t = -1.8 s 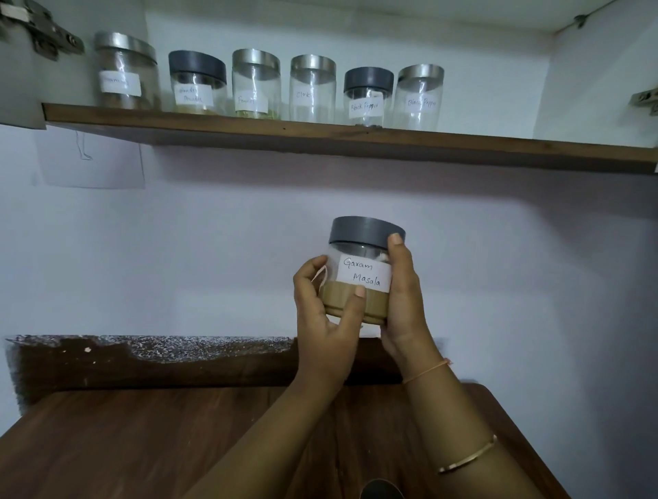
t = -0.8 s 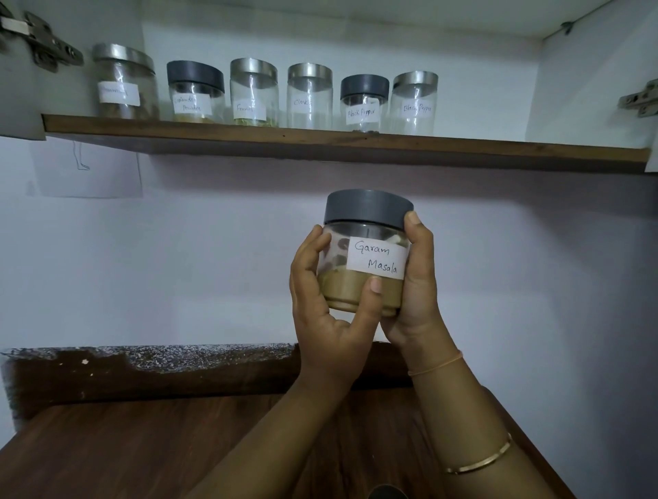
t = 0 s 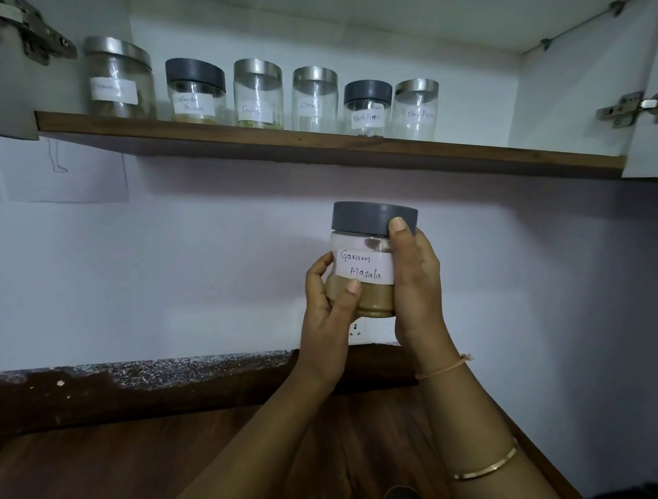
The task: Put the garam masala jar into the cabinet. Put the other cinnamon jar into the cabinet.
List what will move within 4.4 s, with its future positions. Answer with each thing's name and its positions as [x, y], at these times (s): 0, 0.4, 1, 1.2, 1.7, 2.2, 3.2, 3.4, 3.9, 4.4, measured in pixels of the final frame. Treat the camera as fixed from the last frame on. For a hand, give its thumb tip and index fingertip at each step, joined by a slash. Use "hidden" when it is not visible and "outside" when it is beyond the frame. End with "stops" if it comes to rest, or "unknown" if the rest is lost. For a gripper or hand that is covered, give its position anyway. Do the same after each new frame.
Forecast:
grey-lidded garam masala jar: [370, 259] [363, 262] [447, 227] [485, 191] [532, 100] [479, 112] [458, 120] [464, 120] stops
left hand: [356, 282]/[344, 254] [377, 282]/[335, 252] [437, 250]/[412, 212] [457, 208]/[445, 179] [459, 156]/[440, 136] [452, 147]/[437, 148] [450, 150]/[437, 152] [452, 155]/[440, 146] [431, 250]/[423, 229] outside
right hand: [392, 227]/[378, 223] [387, 246]/[402, 219] [434, 227]/[461, 202] [474, 190]/[499, 167] [522, 96]/[551, 80] [465, 113]/[492, 102] [450, 137]/[496, 108] [455, 137]/[511, 102] [428, 231]/[438, 214] outside/[394, 474]

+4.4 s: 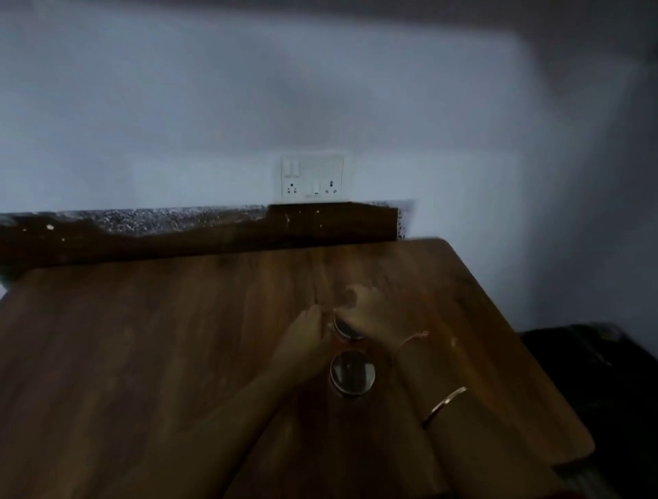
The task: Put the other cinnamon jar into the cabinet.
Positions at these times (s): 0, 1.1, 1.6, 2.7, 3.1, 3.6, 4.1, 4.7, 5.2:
steel-lidded cinnamon stick jar: [349, 331] [314, 272] [355, 173] [476, 90] [475, 69] outside outside outside outside
left hand: [338, 318]/[336, 320] [278, 247]/[311, 260] [325, 172]/[340, 175] [488, 133]/[441, 90] [484, 105]/[421, 85] [558, 9]/outside outside outside outside
right hand: [331, 308]/[343, 293] [332, 253]/[359, 218] [401, 135]/[417, 129] [525, 44]/[499, 40] [513, 45]/[493, 31] outside outside outside outside

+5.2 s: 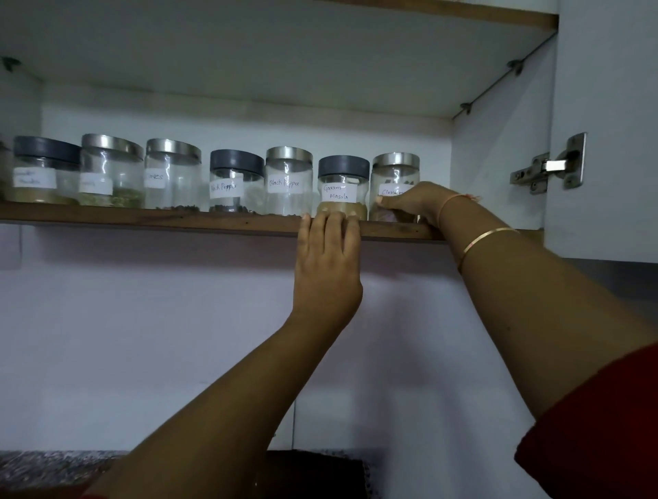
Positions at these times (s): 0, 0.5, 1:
left hand: [337, 258]/[344, 219] [336, 283]/[352, 216] outside
right hand: [369, 200]/[388, 200] [376, 205]/[383, 220] outside/[248, 468]

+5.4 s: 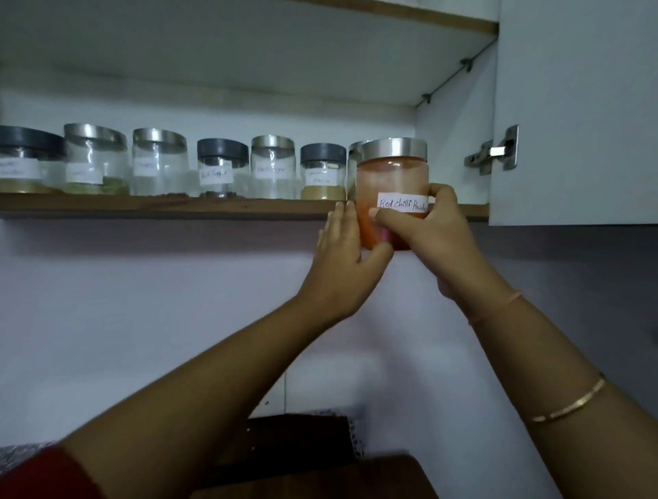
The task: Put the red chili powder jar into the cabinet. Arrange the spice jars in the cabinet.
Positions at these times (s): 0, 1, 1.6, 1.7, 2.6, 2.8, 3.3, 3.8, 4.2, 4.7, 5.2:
steel-lidded cinnamon jar: hidden hidden hidden hidden outside outside outside outside [20, 180] [23, 191] [23, 191]
grey-lidded coriander powder jar: [29, 160] [29, 160] [29, 160] [29, 160] [29, 160] [29, 160] [29, 160] [35, 170] [54, 175] [66, 182] [66, 182]
steel-lidded red chili powder jar: [393, 193] [421, 173] [415, 174] [415, 174] [331, 167] hidden hidden hidden hidden hidden hidden
left hand: [388, 234]/[362, 191] [371, 208]/[359, 197] [371, 209]/[360, 200] [371, 210]/[361, 203] [161, 167]/[174, 157] [17, 120]/[34, 100] outside outside outside/[12, 152] outside/[4, 94] [35, 110]/[61, 92]
right hand: [376, 207]/[412, 182] [395, 187]/[436, 160] [390, 189]/[434, 162] [390, 188]/[434, 159] [185, 136]/[199, 105] [79, 123]/[93, 87] [1, 138]/[15, 118] [28, 153]/[40, 153] [39, 166]/[49, 167] [5, 139]/[13, 123] [73, 110]/[80, 101]

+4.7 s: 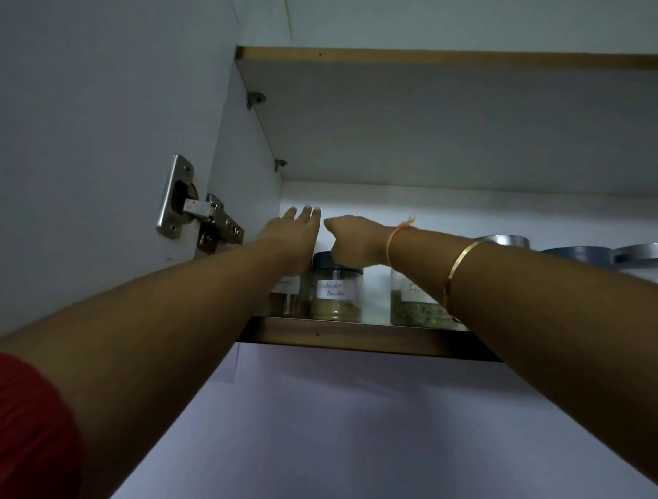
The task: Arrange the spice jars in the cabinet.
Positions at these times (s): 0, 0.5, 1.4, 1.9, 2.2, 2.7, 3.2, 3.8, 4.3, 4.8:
steel-lidded fennel jar: [422, 293] [422, 293] [429, 285] [407, 292] [411, 294] [434, 304] [434, 304] hidden hidden hidden
steel-lidded cloves jar: [501, 243] [501, 243] [488, 288] [457, 292] [453, 292] [491, 300] stops
grey-lidded black pepper jar: [578, 256] [578, 256] [578, 256] [578, 256] [578, 256] [578, 256] [578, 256] [595, 294] [546, 297] [516, 299]
steel-lidded black pepper jar: [637, 257] [637, 257] [637, 257] [637, 257] [637, 257] [637, 257] [637, 257] [656, 296] [589, 296] [549, 298]
left hand: [297, 255]/[315, 204] [388, 217]/[399, 198] [425, 250]/[429, 238] [391, 257]/[386, 260] [390, 260]/[385, 264] [425, 262]/[423, 218] [532, 231]/[533, 209] [604, 259]/[577, 254] [553, 269]/[534, 259] [518, 273]/[502, 258]
right hand: [332, 248]/[327, 231] [440, 216]/[423, 206] [473, 270]/[477, 253] [447, 278]/[446, 258] [442, 286]/[438, 255] [450, 260]/[445, 227] [598, 219]/[569, 217] outside/[657, 261] [609, 257]/[589, 257] [560, 268]/[545, 262]

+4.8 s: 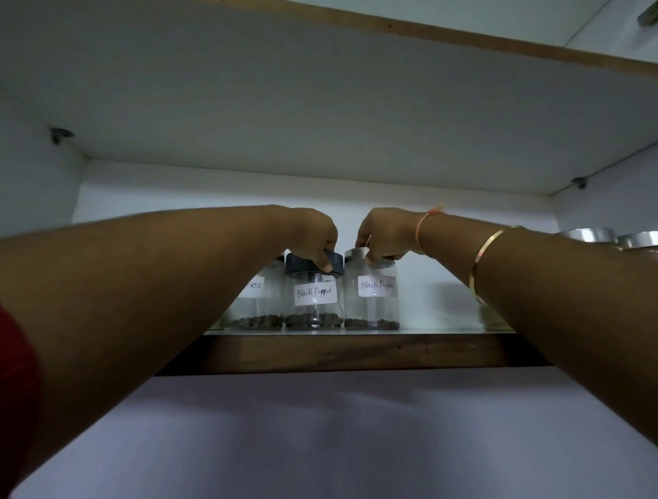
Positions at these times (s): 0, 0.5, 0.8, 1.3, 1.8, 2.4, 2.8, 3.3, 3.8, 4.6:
steel-lidded black pepper jar: [371, 289] [368, 290] [383, 303] stops
grey-lidded garam masala jar: [493, 314] [493, 314] [493, 314] [493, 314] [493, 314] [510, 285] [462, 290] [430, 294] [433, 294] [489, 292]
steel-lidded cinnamon stick jar: [588, 238] [588, 238] [588, 238] [588, 238] [588, 238] outside [613, 285] [539, 293] [540, 292] [566, 284]
left hand: [335, 264]/[328, 249] [335, 262]/[326, 250] [359, 255]/[346, 226] [461, 237]/[444, 207] [555, 226]/[533, 195] [535, 256]/[504, 241] [484, 263]/[460, 254] [443, 266]/[430, 260] [437, 269]/[428, 269] [641, 285]/[606, 302]
right hand: [373, 257]/[368, 252] [357, 259]/[356, 249] [374, 232]/[368, 229] [481, 202]/[465, 206] [596, 200]/[569, 207] [565, 258]/[557, 237] [510, 252]/[536, 259] [495, 267]/[482, 270] [494, 275]/[481, 274] [607, 255]/[585, 234]

